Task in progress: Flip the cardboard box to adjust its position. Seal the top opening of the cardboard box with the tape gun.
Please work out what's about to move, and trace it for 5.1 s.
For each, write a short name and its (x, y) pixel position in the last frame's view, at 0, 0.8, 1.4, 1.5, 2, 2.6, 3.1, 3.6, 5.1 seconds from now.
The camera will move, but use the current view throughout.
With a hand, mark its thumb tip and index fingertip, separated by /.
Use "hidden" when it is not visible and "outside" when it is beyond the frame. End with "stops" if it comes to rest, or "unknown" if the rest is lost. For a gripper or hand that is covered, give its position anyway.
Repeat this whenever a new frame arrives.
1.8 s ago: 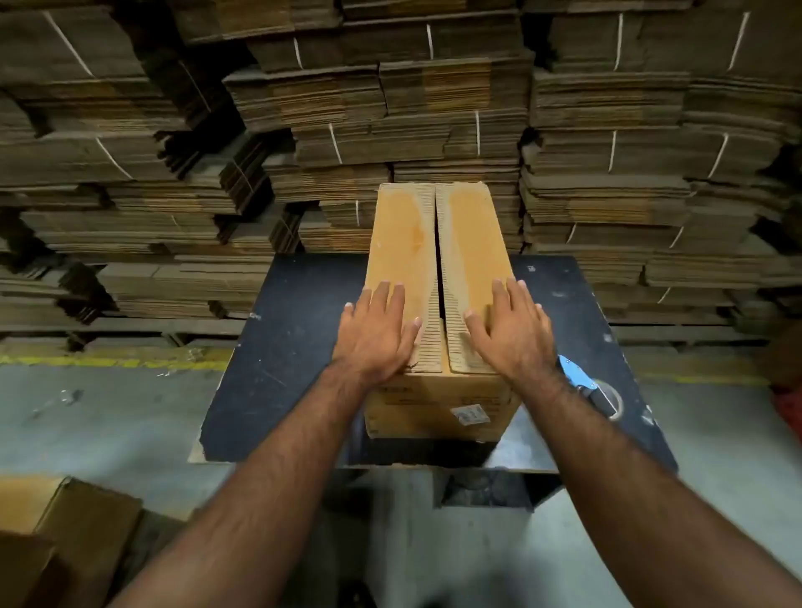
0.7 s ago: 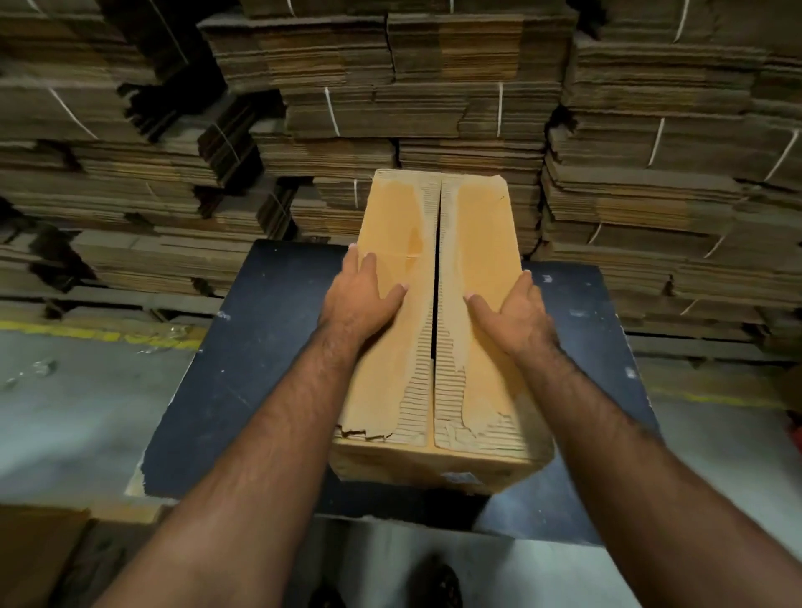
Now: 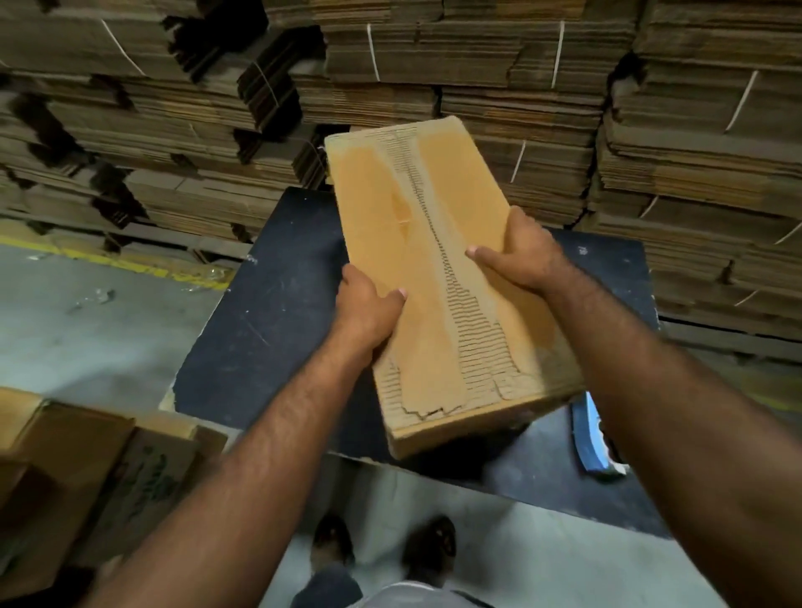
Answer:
brown cardboard box: (449, 282) (408, 279) (432, 300) (434, 303) (428, 298) (423, 279) (395, 269) (404, 269) (443, 287)
blue tape gun: (599, 436) (599, 436) (599, 436) (599, 436) (599, 436) (599, 436) (603, 424) (690, 405) (300, 156)
left hand: (401, 285)/(362, 270) (305, 214)/(310, 221) (312, 213)/(285, 180) (314, 219)/(285, 189) (376, 254)/(380, 221) (318, 218)/(297, 196) (492, 280)/(474, 238) (511, 290)/(486, 250) (324, 140)/(322, 150)
right hand: (468, 249)/(509, 224) (371, 198)/(400, 176) (517, 258)/(569, 247) (530, 264)/(583, 253) (444, 276)/(472, 245) (568, 257)/(595, 233) (594, 404)/(621, 409) (687, 416)/(717, 393) (321, 203)/(357, 142)

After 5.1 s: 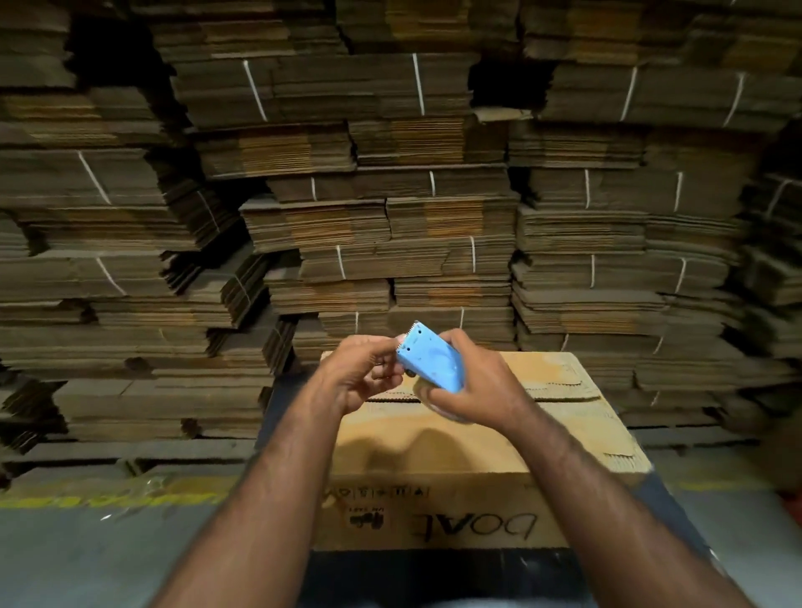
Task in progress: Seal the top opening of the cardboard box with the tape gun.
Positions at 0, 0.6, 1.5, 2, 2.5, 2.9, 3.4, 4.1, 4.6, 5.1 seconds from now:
blue tape gun: (434, 364) (425, 325) (389, 373) (360, 377) (349, 386) (348, 388) (349, 388) (349, 389) (379, 386) (381, 390)
left hand: (408, 345)/(410, 352) (402, 304)/(406, 316) (296, 365)/(297, 373) (296, 395)/(295, 400) (294, 397)/(274, 400) (292, 382)/(319, 387) (321, 420)/(296, 385) (318, 407)/(319, 373) (325, 407)/(320, 374) (357, 417)/(338, 381)
right hand: (424, 391)/(437, 344) (416, 348)/(425, 309) (384, 389)/(378, 353) (356, 390)/(356, 366) (346, 398)/(351, 372) (344, 401)/(349, 372) (347, 401)/(349, 372) (349, 401)/(354, 371) (384, 401)/(384, 373) (384, 402)/(384, 372)

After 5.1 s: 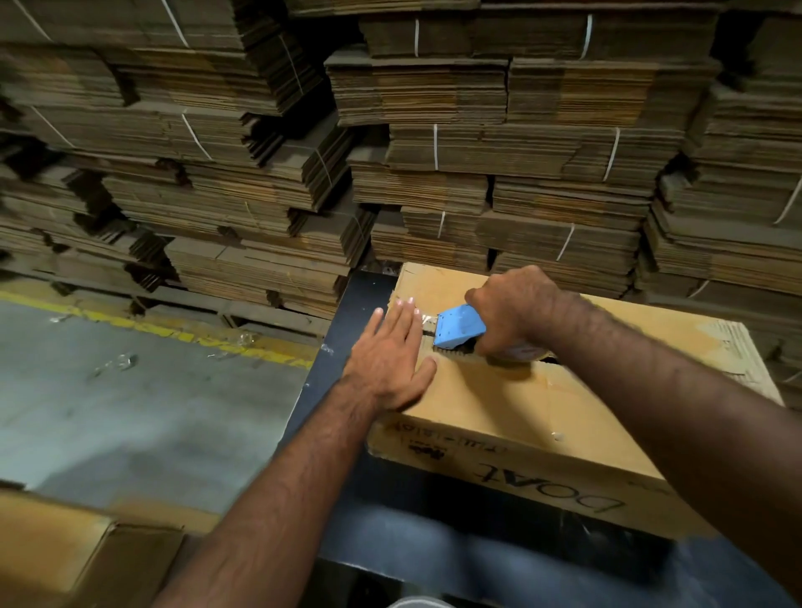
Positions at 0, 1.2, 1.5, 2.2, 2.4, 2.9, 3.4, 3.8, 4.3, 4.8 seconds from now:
brown cardboard box: (558, 395) (549, 396) (546, 396) (556, 401) (552, 400) (541, 399) (550, 401) (543, 401) (545, 400) (513, 386)
blue tape gun: (470, 330) (531, 346) (531, 348) (585, 360) (581, 362) (583, 362) (583, 362) (584, 361) (636, 371) (595, 361)
left hand: (434, 352)/(418, 303) (480, 370)/(441, 312) (513, 385)/(472, 320) (508, 396)/(465, 322) (538, 408)/(488, 331) (571, 405)/(528, 328) (569, 410)/(522, 332) (580, 411)/(526, 333) (579, 458)/(527, 342) (523, 447)/(494, 329)
right hand: (470, 343)/(476, 305) (518, 354)/(493, 307) (519, 354)/(494, 306) (578, 369)/(542, 317) (572, 369)/(539, 320) (573, 368)/(540, 318) (575, 368)/(541, 318) (575, 369)/(543, 318) (626, 380)/(588, 324) (590, 365)/(554, 321)

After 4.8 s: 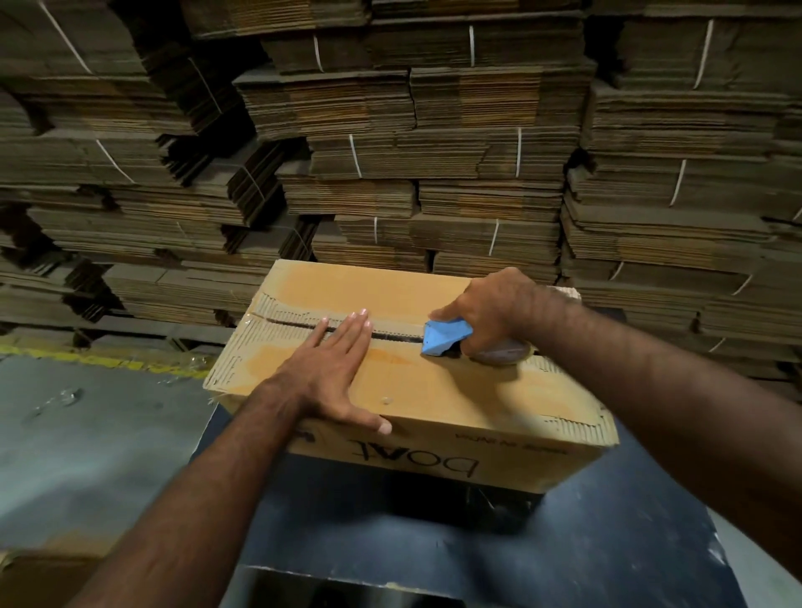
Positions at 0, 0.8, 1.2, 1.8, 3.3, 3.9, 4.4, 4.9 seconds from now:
brown cardboard box: (411, 374) (414, 372) (416, 373) (413, 370) (419, 370) (386, 368) (377, 355) (379, 353)
blue tape gun: (457, 338) (459, 335) (463, 334) (520, 342) (598, 342) (540, 347) (527, 341) (542, 339)
left hand: (387, 425)/(370, 319) (449, 376)/(410, 316) (458, 403)/(419, 322) (497, 391)/(443, 321) (512, 433)/(461, 329) (504, 408)/(446, 320) (527, 417)/(484, 323) (528, 425)/(489, 326)
right hand: (450, 342)/(422, 306) (448, 343)/(425, 300) (454, 342)/(429, 303) (505, 349)/(479, 308) (570, 350)/(537, 302) (515, 354)/(491, 310) (513, 350)/(495, 307) (521, 345)/(498, 304)

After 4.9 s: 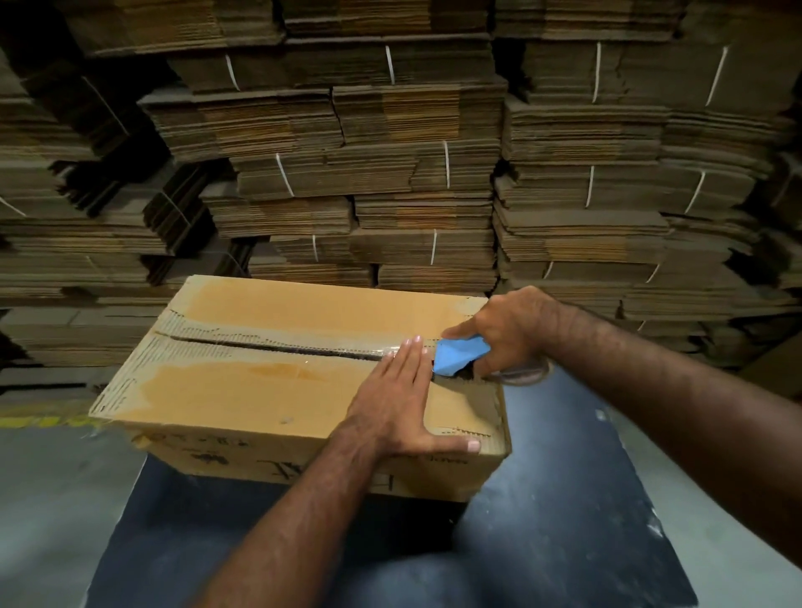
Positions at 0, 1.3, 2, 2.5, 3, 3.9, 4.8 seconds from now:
brown cardboard box: (316, 386) (353, 379) (365, 374) (343, 370) (330, 366) (301, 385) (339, 388)
blue tape gun: (471, 357) (577, 376) (558, 393) (545, 400) (540, 460) (522, 485) (522, 485)
left hand: (471, 441)/(427, 344) (518, 413)/(484, 338) (525, 426)/(518, 358) (520, 431)/(490, 390) (537, 422)/(478, 398) (478, 423)/(472, 370) (184, 369)/(188, 341)
right hand: (458, 361)/(433, 321) (554, 385)/(529, 331) (534, 396)/(510, 351) (530, 411)/(524, 370) (505, 463)/(523, 434) (515, 346)/(481, 345) (250, 376)/(252, 336)

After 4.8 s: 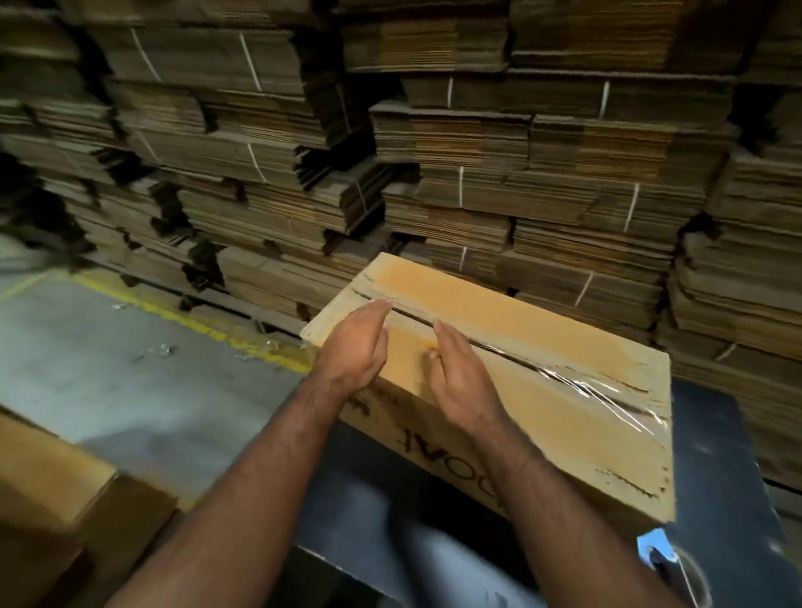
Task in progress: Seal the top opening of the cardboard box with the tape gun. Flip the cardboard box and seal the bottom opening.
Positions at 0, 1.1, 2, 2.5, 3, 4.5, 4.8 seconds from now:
brown cardboard box: (501, 389) (456, 363) (507, 411) (533, 446) (543, 429) (497, 479) (497, 479)
blue tape gun: (668, 562) (668, 562) (668, 562) (668, 562) (664, 557) outside (565, 562)
left hand: (383, 325)/(387, 305) (421, 372)/(428, 335) (463, 351)/(449, 336) (439, 470)/(418, 427) (470, 491)/(462, 444) (496, 522)/(508, 543) (491, 483)/(496, 489)
right hand: (431, 349)/(438, 317) (493, 302)/(522, 294) (591, 436)/(600, 406) (596, 550)/(623, 498) (647, 573)/(655, 565) outside/(567, 574) (553, 607)/(572, 501)

